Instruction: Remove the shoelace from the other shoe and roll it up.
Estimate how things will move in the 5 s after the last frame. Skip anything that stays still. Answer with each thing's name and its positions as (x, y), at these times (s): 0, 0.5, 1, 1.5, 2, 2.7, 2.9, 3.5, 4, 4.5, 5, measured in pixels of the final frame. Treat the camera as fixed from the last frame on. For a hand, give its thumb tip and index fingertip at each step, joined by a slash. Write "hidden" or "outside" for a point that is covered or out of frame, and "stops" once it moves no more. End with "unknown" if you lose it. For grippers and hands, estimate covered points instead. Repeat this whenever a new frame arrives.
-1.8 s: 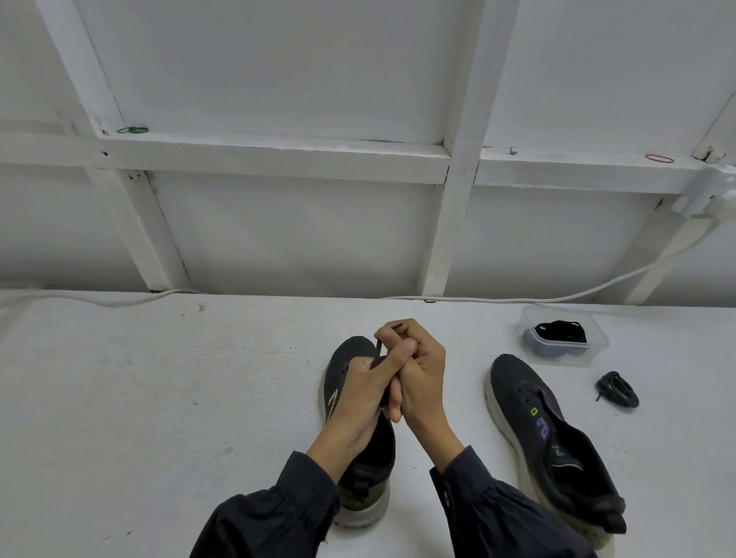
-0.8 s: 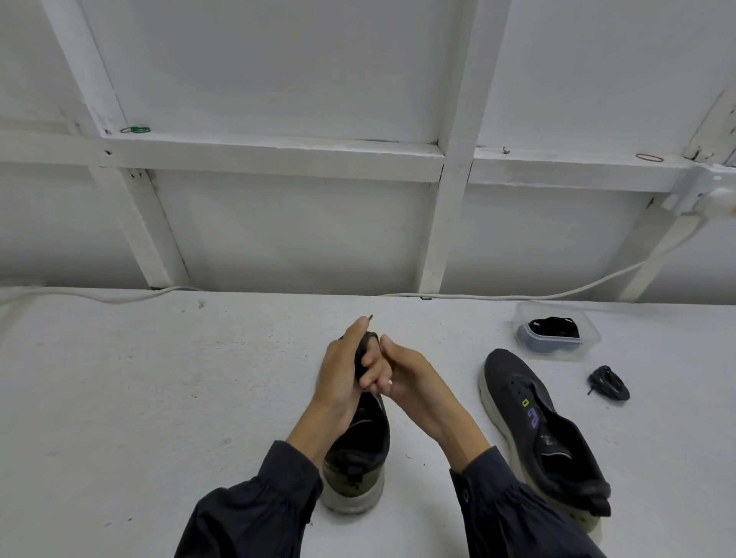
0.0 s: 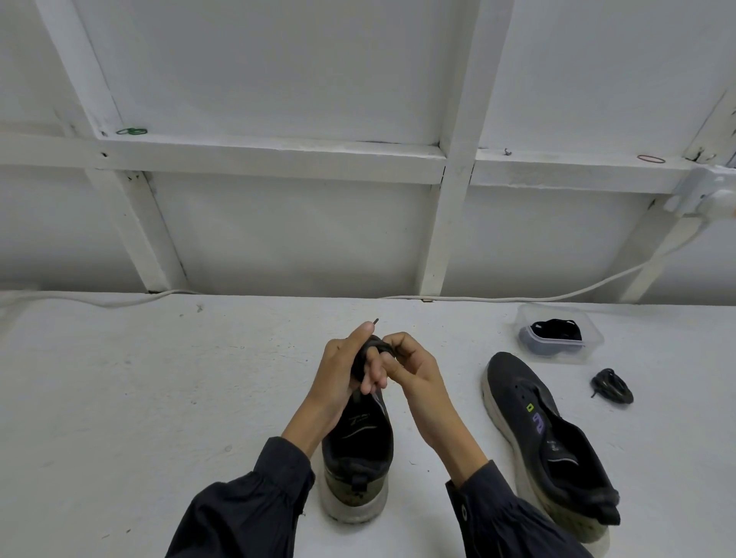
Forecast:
dark grey round shoelace: (371, 353) (368, 353) (377, 362) (379, 366) (378, 369) (388, 370) (389, 370) (391, 370) (466, 353) (580, 351) (565, 381)
left hand: (370, 324)/(378, 382) (375, 325)/(376, 377) (382, 327)/(365, 366) (379, 328)/(359, 369) (387, 338)/(372, 378) (404, 344)/(396, 356) (399, 340)/(393, 356) (403, 339)/(397, 355) (456, 344)/(462, 339) (563, 344)/(571, 351) (553, 370)/(538, 368)
right hand: (379, 354)/(373, 354) (381, 342)/(371, 338) (386, 323)/(383, 314) (388, 349)/(382, 348) (387, 365)/(378, 366) (401, 368)/(390, 375) (398, 369)/(388, 371) (387, 366)/(391, 366) (475, 346)/(466, 346) (585, 343)/(583, 339) (565, 372)/(570, 372)

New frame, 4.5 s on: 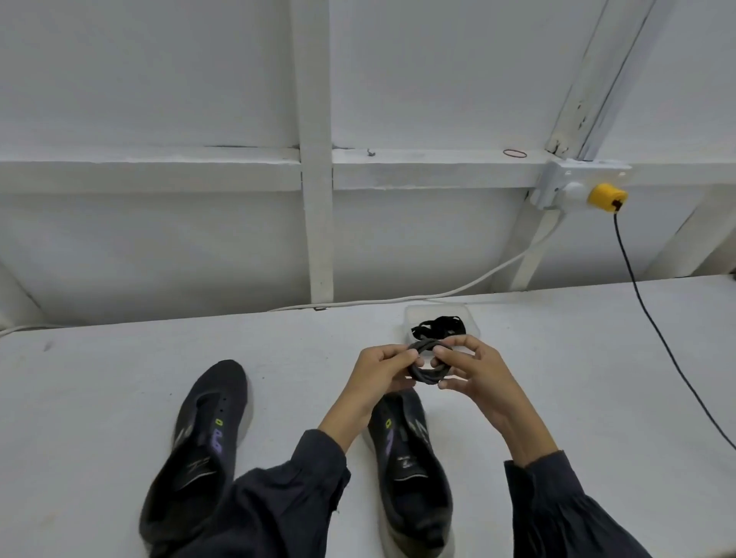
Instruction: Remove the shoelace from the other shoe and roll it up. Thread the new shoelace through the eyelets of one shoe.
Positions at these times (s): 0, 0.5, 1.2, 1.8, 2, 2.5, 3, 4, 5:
dark grey round shoelace: (429, 361) (441, 381) stops
black sneaker: (408, 472) (408, 472) (404, 456) (373, 441) (374, 440) (374, 425) stops
flat black shoelace: (451, 327) (451, 327) (451, 327) (451, 327) (451, 327) (451, 327) (450, 334) (322, 327) (306, 356)
flat black shoelace: (424, 330) (424, 330) (424, 330) (424, 330) (424, 330) (424, 330) (437, 334) (271, 329) (281, 344)
left hand: (416, 354)/(425, 360) (433, 371)/(421, 370) (388, 418)/(367, 396) (361, 401)/(345, 377) (359, 396)/(350, 372) (421, 313)/(426, 306) (418, 320)/(421, 322) (251, 322)/(261, 317) (298, 345)/(297, 337)
right hand: (435, 352)/(438, 346) (444, 372)/(449, 371) (417, 416)/(409, 390) (390, 397)/(393, 373) (392, 396)/(392, 372) (460, 312)/(442, 306) (450, 313)/(444, 318) (326, 318)/(327, 312) (307, 343)/(304, 335)

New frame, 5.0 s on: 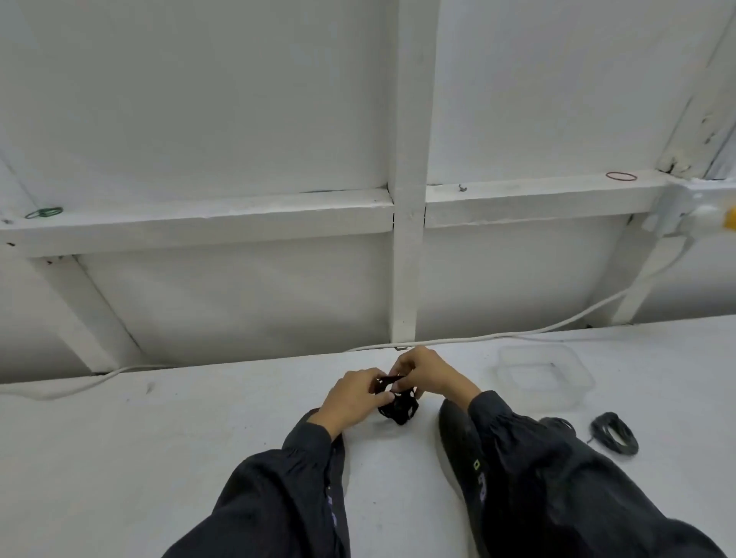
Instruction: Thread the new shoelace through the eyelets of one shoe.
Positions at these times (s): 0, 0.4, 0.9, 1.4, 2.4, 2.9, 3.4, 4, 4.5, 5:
flat black shoelace: (400, 405) (406, 398) (412, 386) (409, 378) (405, 406) (416, 364) (466, 303) (504, 286) (507, 331) (490, 352)
flat black shoelace: (383, 397) (380, 411) (373, 398) (354, 399) (347, 399) stops
left hand: (390, 393)/(386, 383) (379, 388)/(381, 384) (359, 383)/(367, 380) (348, 382)/(354, 380) (377, 415)/(386, 410) (406, 386)/(394, 363) (329, 339)/(343, 347) (327, 345)/(335, 352) (451, 290)/(456, 283) (422, 317)/(426, 296)
right hand: (399, 390)/(395, 381) (412, 378)/(419, 376) (449, 306)/(453, 311) (494, 266)/(483, 267) (419, 388)/(415, 376) (409, 329)/(414, 345) (512, 284)/(504, 280) (601, 251)/(595, 255) (528, 267)/(518, 274) (492, 310)/(477, 321)

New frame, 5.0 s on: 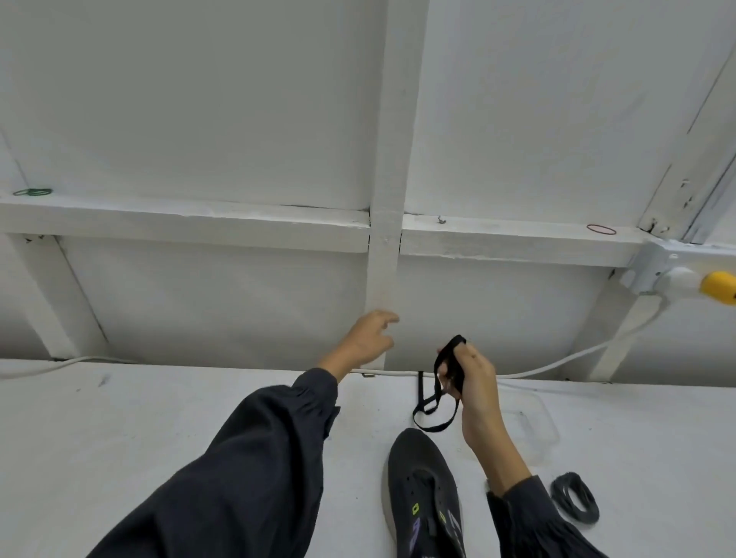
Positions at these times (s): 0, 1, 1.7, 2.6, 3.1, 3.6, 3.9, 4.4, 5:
black sneaker: (424, 512) (424, 512) (424, 512) outside outside stops
flat black shoelace: (440, 385) (406, 399) (404, 405) (404, 416) (405, 412) stops
left hand: (386, 344)/(395, 323) (377, 504)/(393, 485) (386, 491)/(397, 491) (408, 471)/(417, 474) (431, 486)/(432, 485) (438, 490)/(439, 485) (434, 486)/(431, 479) (430, 486)/(430, 482) (411, 475)/(407, 483)
right hand: (453, 343)/(435, 352) (454, 471)/(436, 466) (479, 498)/(456, 480) (451, 493)/(451, 496) (451, 480)/(449, 485) (448, 483)/(448, 491) (447, 486)/(444, 490) (425, 487)/(434, 474) (442, 489)/(419, 470)

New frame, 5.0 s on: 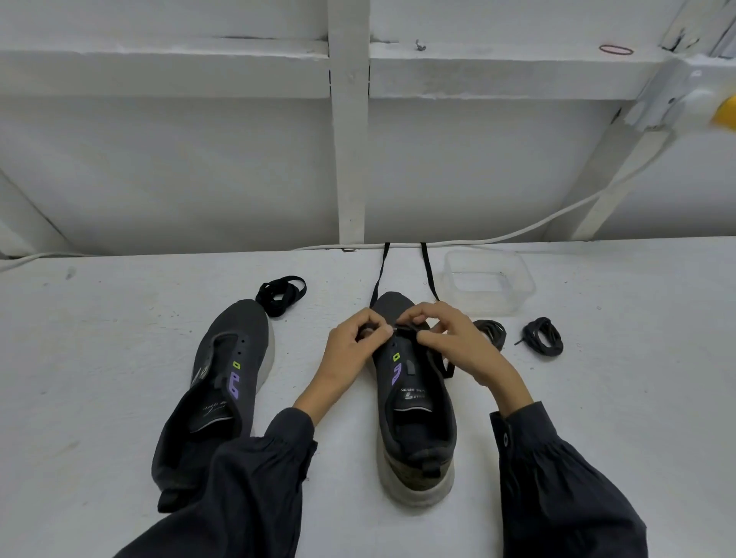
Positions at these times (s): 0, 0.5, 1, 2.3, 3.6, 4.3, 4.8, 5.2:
flat black shoelace: (382, 270) (380, 274) (380, 275) (382, 274) (377, 276) (404, 322) (399, 320) (400, 318)
left hand: (390, 329)/(387, 336) (374, 328)/(380, 326) (386, 329)/(386, 329) (384, 335)/(380, 337) (398, 315)/(395, 318) (427, 329)/(420, 321) (421, 330)/(418, 319) (419, 335)/(415, 317)
right hand: (420, 337)/(398, 324) (410, 339)/(404, 334) (394, 336)/(390, 334) (391, 335)/(386, 333) (398, 322)/(393, 308) (406, 320)/(403, 318) (404, 310)/(400, 311) (403, 307)/(399, 307)

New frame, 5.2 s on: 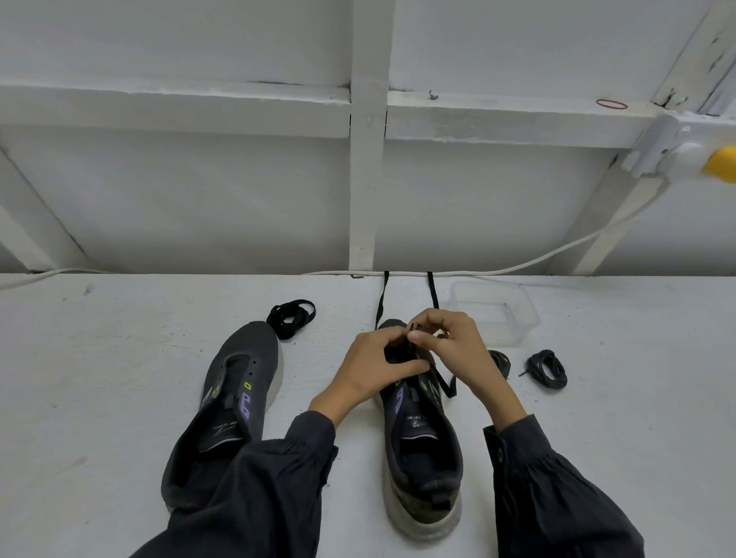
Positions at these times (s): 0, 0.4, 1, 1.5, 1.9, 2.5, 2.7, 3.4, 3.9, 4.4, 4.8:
flat black shoelace: (408, 345) (406, 346) (420, 300) (400, 331) (401, 330) (405, 279) (397, 300) (406, 303) (403, 272) (410, 310) (406, 306)
left hand: (426, 362)/(423, 345) (424, 367)/(417, 349) (421, 368)/(416, 352) (421, 351)/(398, 363) (426, 357)/(408, 363) (420, 359)/(416, 357) (421, 357)/(408, 359) (424, 359)/(416, 356) (422, 358)/(412, 360) (420, 356)/(402, 363) (422, 356)/(406, 362)
right hand: (411, 335)/(408, 335) (410, 333)/(406, 332) (431, 234)/(432, 228) (403, 321)/(421, 346) (403, 323)/(405, 336) (415, 220)/(409, 227) (405, 285)/(418, 312) (406, 276)/(412, 288) (411, 230)/(404, 220) (434, 346)/(430, 340) (419, 286)/(421, 274)

